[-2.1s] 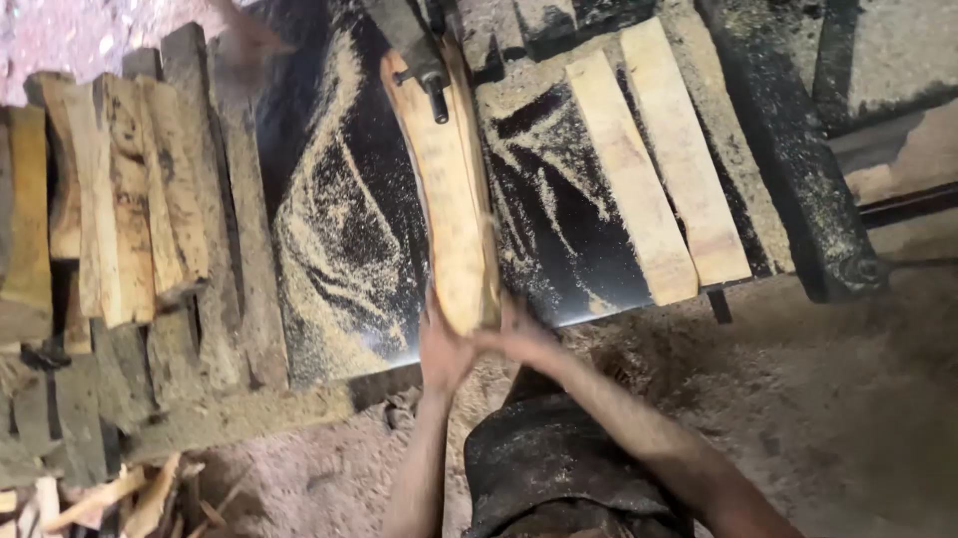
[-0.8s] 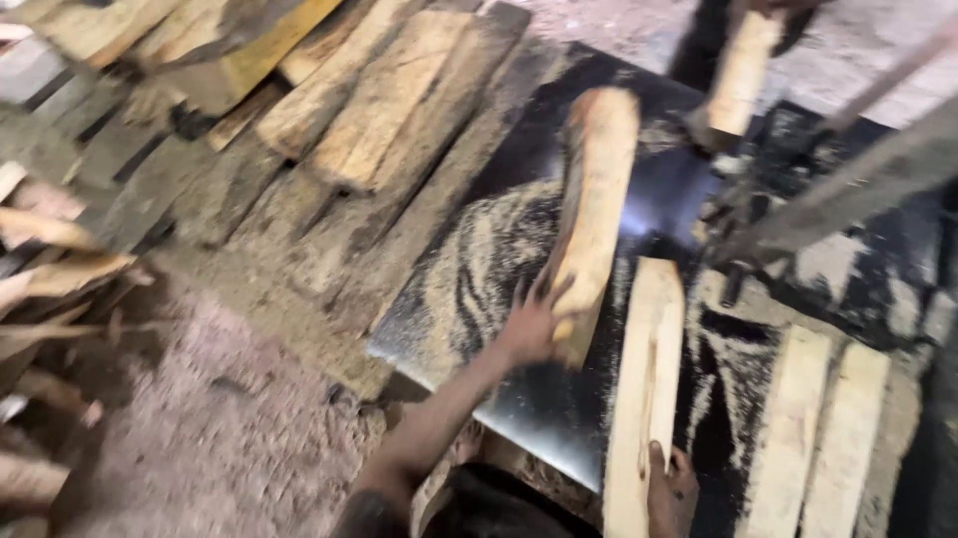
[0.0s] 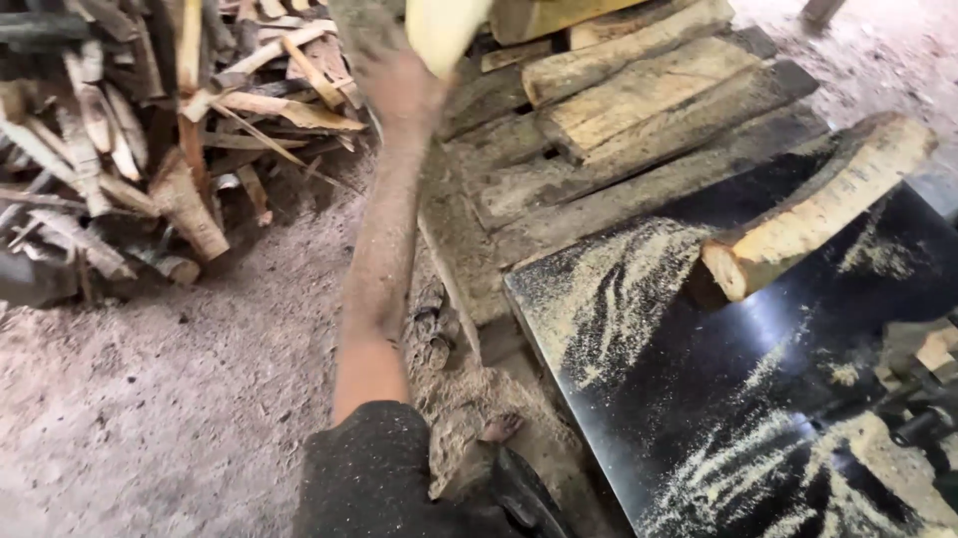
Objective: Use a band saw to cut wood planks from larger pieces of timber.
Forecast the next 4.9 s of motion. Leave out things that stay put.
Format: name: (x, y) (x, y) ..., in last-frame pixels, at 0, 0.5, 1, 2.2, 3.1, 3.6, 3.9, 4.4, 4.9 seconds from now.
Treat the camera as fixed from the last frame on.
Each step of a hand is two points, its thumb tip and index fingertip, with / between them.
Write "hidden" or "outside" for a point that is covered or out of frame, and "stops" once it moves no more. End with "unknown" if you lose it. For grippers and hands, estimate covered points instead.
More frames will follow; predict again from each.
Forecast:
narrow timber piece: (936, 351) (936, 351) (850, 486) (699, 461) (816, 266) stops
left hand: (478, 107)/(455, 50) (609, 407)/(619, 365) (767, 500)/(761, 406) outside/(608, 499) (641, 419)/(649, 379) (653, 437)/(662, 401) (652, 436)/(660, 400) (655, 432)/(660, 398) (750, 453)/(742, 379)

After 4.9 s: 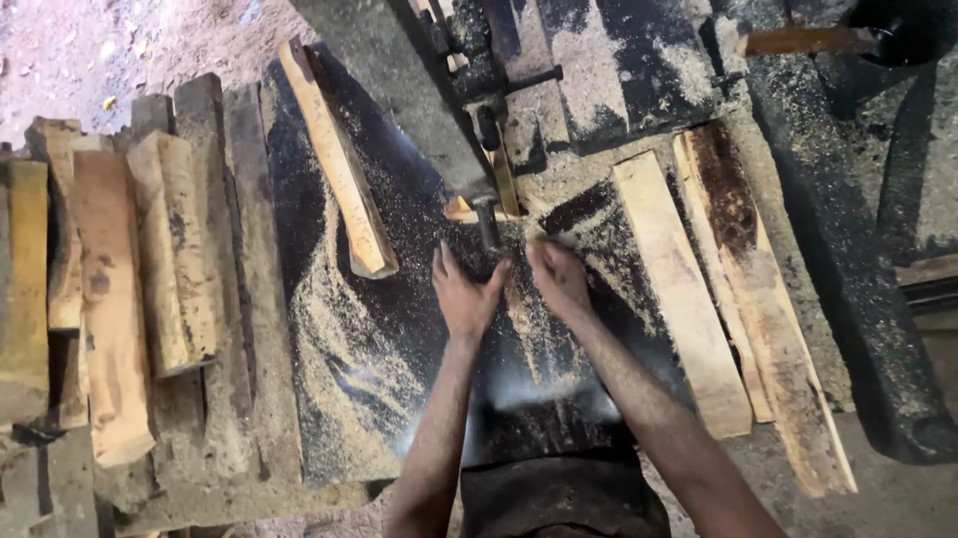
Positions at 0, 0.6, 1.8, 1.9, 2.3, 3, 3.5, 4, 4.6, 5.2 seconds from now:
thick curved timber with bark: (467, 202) (501, 163) (499, 187) (499, 196) (470, 341) (367, 186) (336, 164) stops
narrow timber piece: (337, 157) (337, 157) (337, 157) (337, 157) (337, 157) hidden hidden hidden (485, 194) (461, 314)
wide pale plank with grey patch: hidden hidden hidden hidden hidden (559, 357) (671, 287) (697, 317) stops
left hand: (506, 264)/(442, 243) (499, 193)/(477, 177) (541, 298)/(464, 257) (539, 310)/(464, 269) (532, 501)/(456, 461) (438, 313)/(402, 259) (457, 367)/(429, 344) (476, 369)/(449, 352) (539, 243)/(473, 206) (555, 419)/(492, 367)
right hand: (533, 247)/(528, 255) (504, 173)/(508, 171) (506, 288)/(515, 261) (506, 301)/(513, 272) (494, 501)/(514, 409) (564, 429)/(590, 373) (656, 350)/(685, 310) (601, 357)/(599, 332) (513, 211)/(539, 195) (502, 358)/(536, 324)

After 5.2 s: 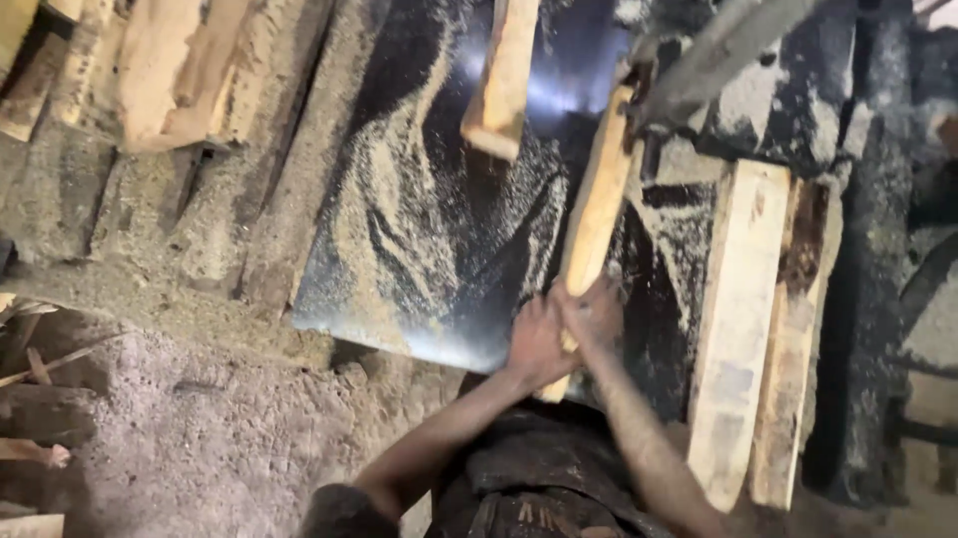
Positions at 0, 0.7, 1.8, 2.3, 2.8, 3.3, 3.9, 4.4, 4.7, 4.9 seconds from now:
narrow timber piece: (594, 224) (488, 175) (516, 76) stops
stained plank with bark edge: hidden (603, 310) (821, 364) stops
left hand: (590, 352)/(551, 286) (469, 289)/(448, 253) (534, 300)/(524, 273) (538, 298)/(531, 275) (534, 287)/(530, 272) (544, 282)/(539, 271) (549, 281)/(545, 269) (552, 271)/(542, 261) (554, 270)/(546, 259) (565, 265)/(552, 253)
right hand: (552, 285)/(591, 274) (591, 397)/(638, 370) (716, 352)/(740, 342) (631, 244)/(679, 212) (592, 307)/(592, 291) (598, 294)/(612, 293) (603, 290)/(608, 286) (614, 264)/(616, 263) (618, 261)/(619, 261) (627, 257)/(625, 253)

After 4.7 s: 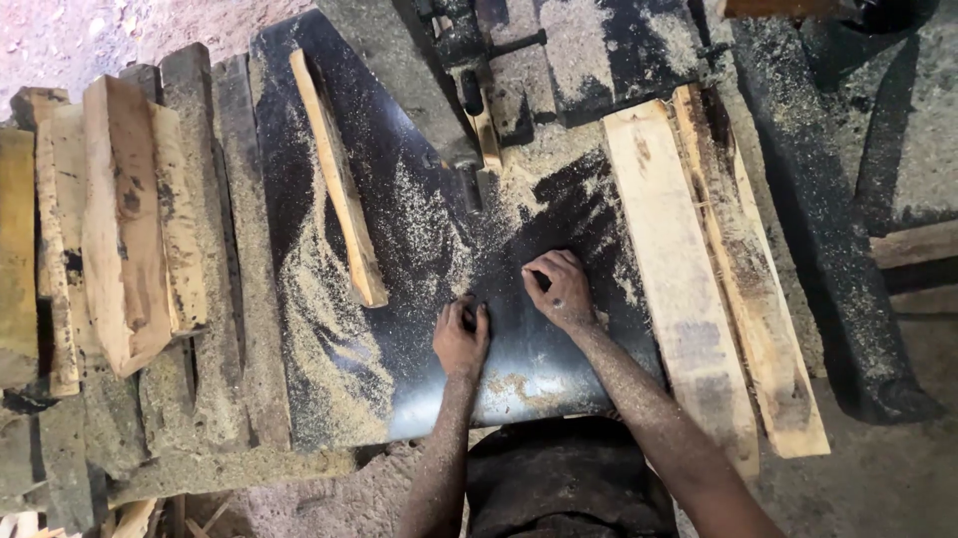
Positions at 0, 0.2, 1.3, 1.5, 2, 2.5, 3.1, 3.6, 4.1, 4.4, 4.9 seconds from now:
thick curved timber with bark: hidden (483, 146) (515, 151) (509, 166) (491, 210) (433, 328) (314, 154) (303, 166) stops
narrow timber piece: (338, 179) (338, 179) (338, 179) (338, 179) (338, 179) hidden hidden hidden (439, 156) (439, 160) (457, 283)
pale straight plank: hidden hidden hidden hidden hidden (533, 307) (544, 336) (652, 252) (627, 264) stops
left hand: (480, 307)/(470, 300) (485, 298)/(471, 293) (550, 224)/(479, 183) (551, 242)/(475, 199) (547, 332)/(471, 273) (514, 471)/(457, 421) (359, 250)/(304, 239) (439, 337)/(424, 317) (451, 336)/(437, 317) (454, 331)/(443, 312) (497, 426)/(496, 412)
right hand: (525, 270)/(528, 268) (530, 262)/(532, 256) (523, 229)/(526, 200) (524, 245)/(525, 217) (518, 337)/(527, 283) (598, 394)/(599, 361) (583, 467)/(616, 404) (648, 382)/(678, 328) (462, 181)/(499, 170) (494, 190)/(511, 168) (510, 371)/(548, 347)

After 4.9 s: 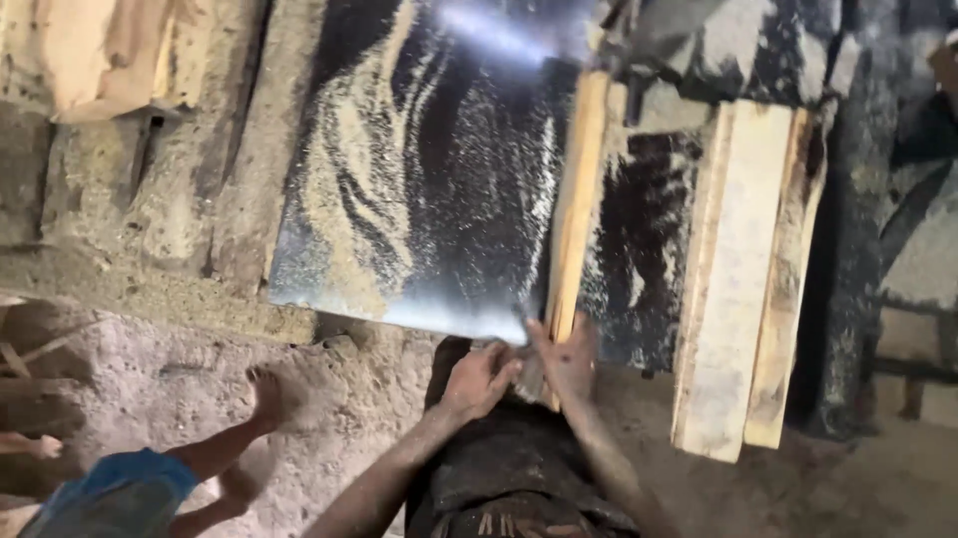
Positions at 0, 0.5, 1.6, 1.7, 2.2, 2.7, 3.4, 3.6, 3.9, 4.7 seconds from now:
thick curved timber with bark: (455, 23) (455, 23) (455, 23) (455, 23) (455, 23) (455, 23) (455, 23) (455, 23) (455, 23) (610, 130)
narrow timber piece: (573, 224) (525, 271) outside hidden hidden hidden hidden hidden hidden hidden
yellowish plank with dark knot: hidden (656, 323) (751, 218) (751, 241) (800, 318) stops
left hand: (521, 364)/(508, 351) (533, 334)/(540, 343) outside outside (482, 265)/(471, 253) (487, 259)/(475, 254) (523, 234)/(498, 240) (522, 229)/(499, 236) (520, 224)/(501, 232) (611, 192)/(576, 134)
right hand: (538, 320)/(577, 312) (600, 403)/(625, 363) (705, 288)/(713, 268) (704, 300)/(711, 283) (578, 285)/(589, 272) (585, 268)/(590, 269) (591, 246)/(594, 249) (595, 240)/(597, 244) (592, 237)/(593, 242) (596, 143)/(594, 141)

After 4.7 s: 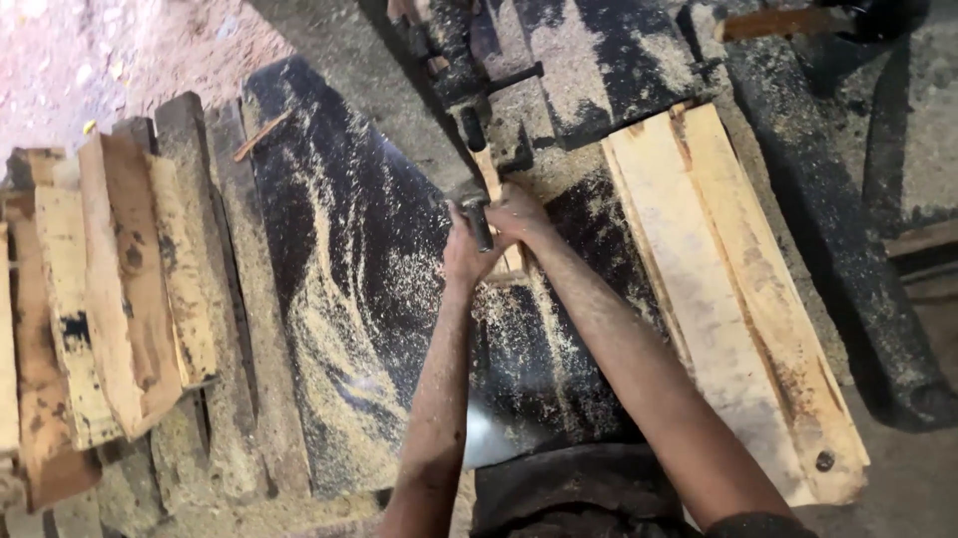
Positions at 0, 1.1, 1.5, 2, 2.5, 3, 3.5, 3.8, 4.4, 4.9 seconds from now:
thick curved timber with bark: (491, 187) (453, 154) (462, 163) (471, 179) (450, 298) (397, 294) (269, 164) stops
whitish smooth plank: hidden hidden hidden hidden hidden (548, 324) (589, 257) (607, 217) (635, 227) (635, 227)
left hand: (517, 240)/(464, 209) (505, 235)/(445, 210) (518, 258)/(466, 221) (527, 275)/(454, 241) (512, 451)/(453, 402) (409, 421)/(414, 403) (422, 343)/(394, 319) (415, 344)/(397, 325) (422, 344)/(405, 330) (458, 213)/(387, 204)
right hand: (482, 207)/(486, 203) (444, 205)/(470, 176) (453, 215)/(483, 177) (459, 231)/(484, 199) (491, 376)/(507, 343) (569, 434)/(608, 364) (590, 372)/(631, 305) (611, 311)/(650, 252) (652, 277)/(715, 233) (478, 201)/(478, 197)

